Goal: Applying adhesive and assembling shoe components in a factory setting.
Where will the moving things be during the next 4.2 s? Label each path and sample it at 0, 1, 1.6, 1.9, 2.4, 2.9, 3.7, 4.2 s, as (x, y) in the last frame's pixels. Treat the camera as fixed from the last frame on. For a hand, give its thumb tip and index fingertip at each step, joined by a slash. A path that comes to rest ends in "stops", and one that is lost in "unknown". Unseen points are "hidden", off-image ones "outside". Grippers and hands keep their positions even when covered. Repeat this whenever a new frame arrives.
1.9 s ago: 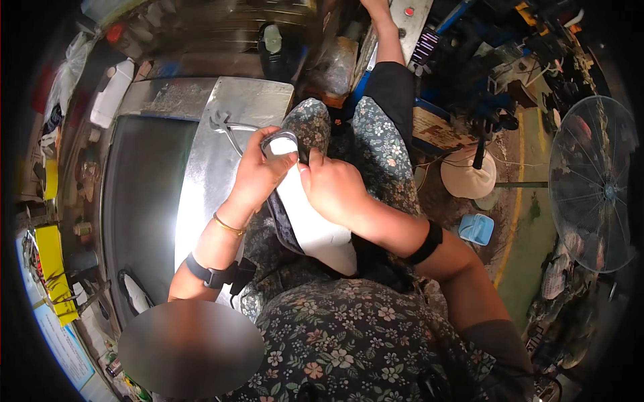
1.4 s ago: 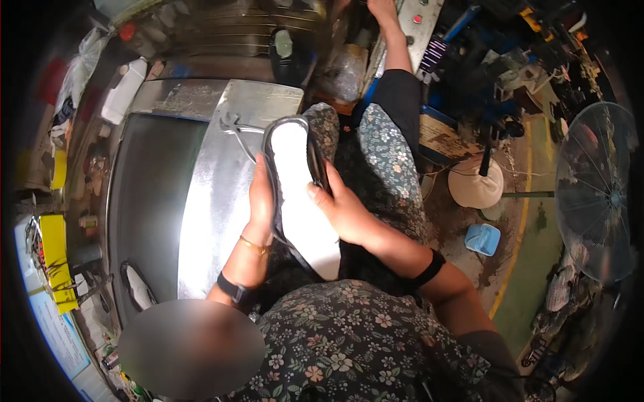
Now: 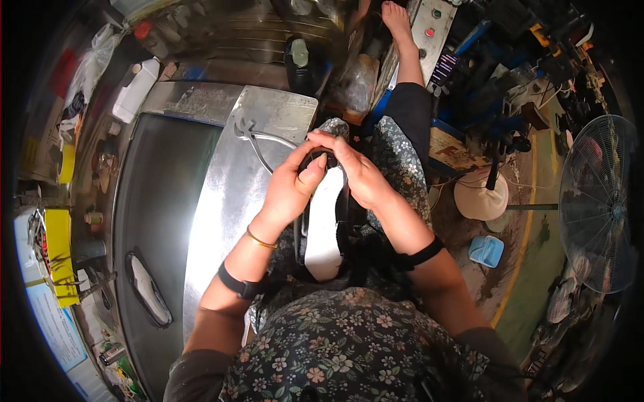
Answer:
black shoe with white insole: (324, 213) (294, 224) (205, 80) (240, 49) (270, 32) stops
black shoe with white insole: (149, 289) (149, 289) (149, 289) (149, 289) (149, 289) (149, 289) (154, 259) (224, 206)
left hand: (321, 161)/(320, 146) (253, 146)/(285, 152) (199, 69)/(181, 56) (253, 62)/(241, 50) (300, 63)/(289, 50) (143, 275)/(125, 281) (151, 245)/(133, 233) (152, 265)/(124, 231)
right hand: (339, 147)/(320, 133) (290, 220)/(277, 168) (379, 179)/(377, 174) (373, 182)/(370, 176) (376, 181)/(373, 175) (371, 176)/(369, 172) (364, 186)/(360, 181) (323, 176)/(337, 123)

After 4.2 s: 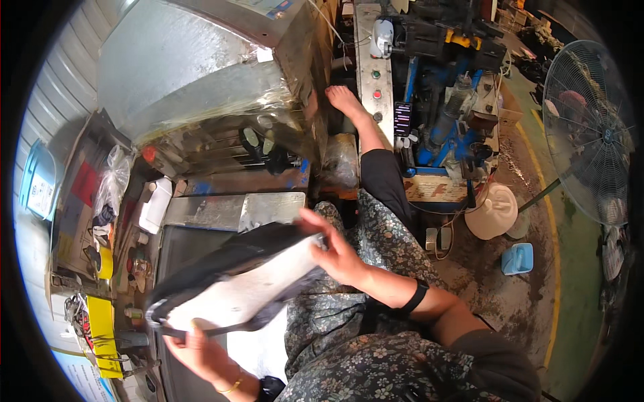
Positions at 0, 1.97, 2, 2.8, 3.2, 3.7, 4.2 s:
black shoe with white insole: (240, 281) (325, 282) (331, 282) (330, 273) (312, 270) (315, 269) (329, 276)
left hand: (196, 328)/(171, 308) (309, 255)/(295, 232) (310, 256)/(296, 233) (321, 244)/(309, 221) (289, 242)/(284, 249) (278, 251)/(286, 240) (315, 239)/(312, 227)
right hand: (309, 251)/(309, 210) (353, 241)/(342, 248) (349, 246)/(337, 255) (344, 277)/(351, 254) (316, 262)/(329, 240) (323, 268)/(332, 240) (318, 218)/(305, 218)

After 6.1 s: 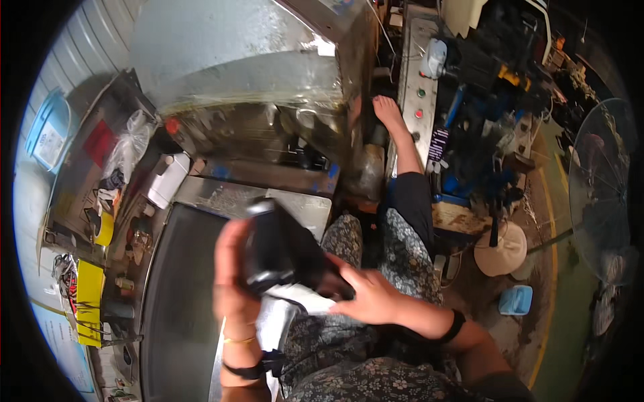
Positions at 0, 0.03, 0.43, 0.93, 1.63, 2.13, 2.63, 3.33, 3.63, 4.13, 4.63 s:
black shoe with white insole: (287, 256) (275, 253) (271, 173) (278, 165) stops
glass jar of flower tea: (140, 242) (140, 242) (140, 242) (140, 242) (140, 242) (140, 242) (137, 244) (186, 258) (246, 300) (258, 291) (241, 279)
red jar lid: hidden hidden hidden (136, 231) (136, 231) (136, 231) (130, 241) (174, 257) (237, 298) (251, 288) (390, 154)
left hand: (276, 282)/(247, 221) (241, 280)/(215, 215) (271, 192)/(248, 171) (281, 201)/(262, 183) (237, 323)/(217, 311) (158, 246)/(143, 247) (145, 232)/(131, 236) (194, 263)/(168, 245) (258, 308)/(230, 284) (277, 297)/(225, 263) (269, 320)/(166, 239)
right hand: (333, 304)/(334, 259) (326, 289)/(320, 244) (329, 216)/(322, 201) (400, 215)/(400, 213) (317, 272)/(300, 260) (244, 301)/(228, 282) (240, 307)/(229, 287) (239, 289)/(231, 275) (239, 275)/(234, 263) (261, 300)/(231, 271) (393, 144)/(382, 136)

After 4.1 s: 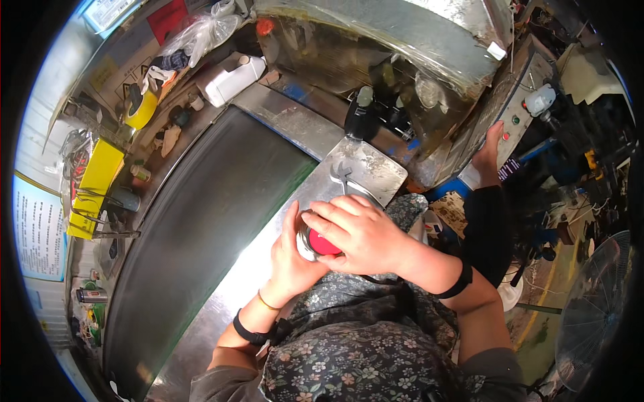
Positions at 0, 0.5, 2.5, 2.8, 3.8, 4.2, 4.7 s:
glass jar of flower tea: (318, 241) (397, 257) (480, 288) hidden hidden hidden hidden
red jar lid: (324, 240) (483, 164) (496, 189) (489, 179) stops
left hand: (334, 254)/(299, 201) (391, 301)/(362, 189) outside unknown
right hand: (328, 255)/(312, 215) (490, 158)/(482, 144) (503, 181)/(495, 176) (497, 171)/(488, 166) (492, 170)/(484, 163) stops

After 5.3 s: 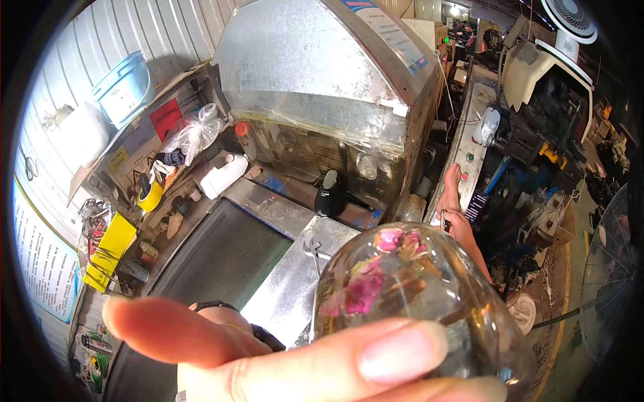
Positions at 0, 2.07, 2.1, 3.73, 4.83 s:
glass jar of flower tea: (418, 307) (409, 348) (406, 343) (195, 238) (179, 219)
red jar lid: (444, 221) (442, 224) (445, 225) (187, 232) (172, 213)
right hand: (447, 214)/(441, 211) (444, 214)/(438, 214) (447, 215)/(440, 215) (259, 310)/(251, 289) (265, 304)/(257, 283)

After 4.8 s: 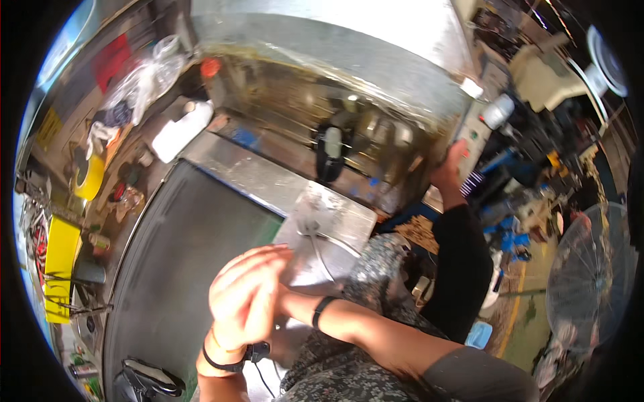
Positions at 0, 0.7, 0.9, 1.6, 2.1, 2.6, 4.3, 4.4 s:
left hand: (275, 279)/(279, 269) (393, 298)/(398, 277) (375, 305)/(382, 293) (424, 230)/(421, 219) (432, 230)/(429, 233) (425, 283)/(424, 284) (420, 175)/(413, 176) (421, 173)/(414, 173)
right hand: (251, 297)/(239, 275) (458, 254)/(464, 237) (462, 236)/(466, 223) (459, 218)/(458, 219) (466, 241)/(463, 245) (465, 279)/(459, 285) (445, 170)/(445, 178) (445, 170)/(445, 178)

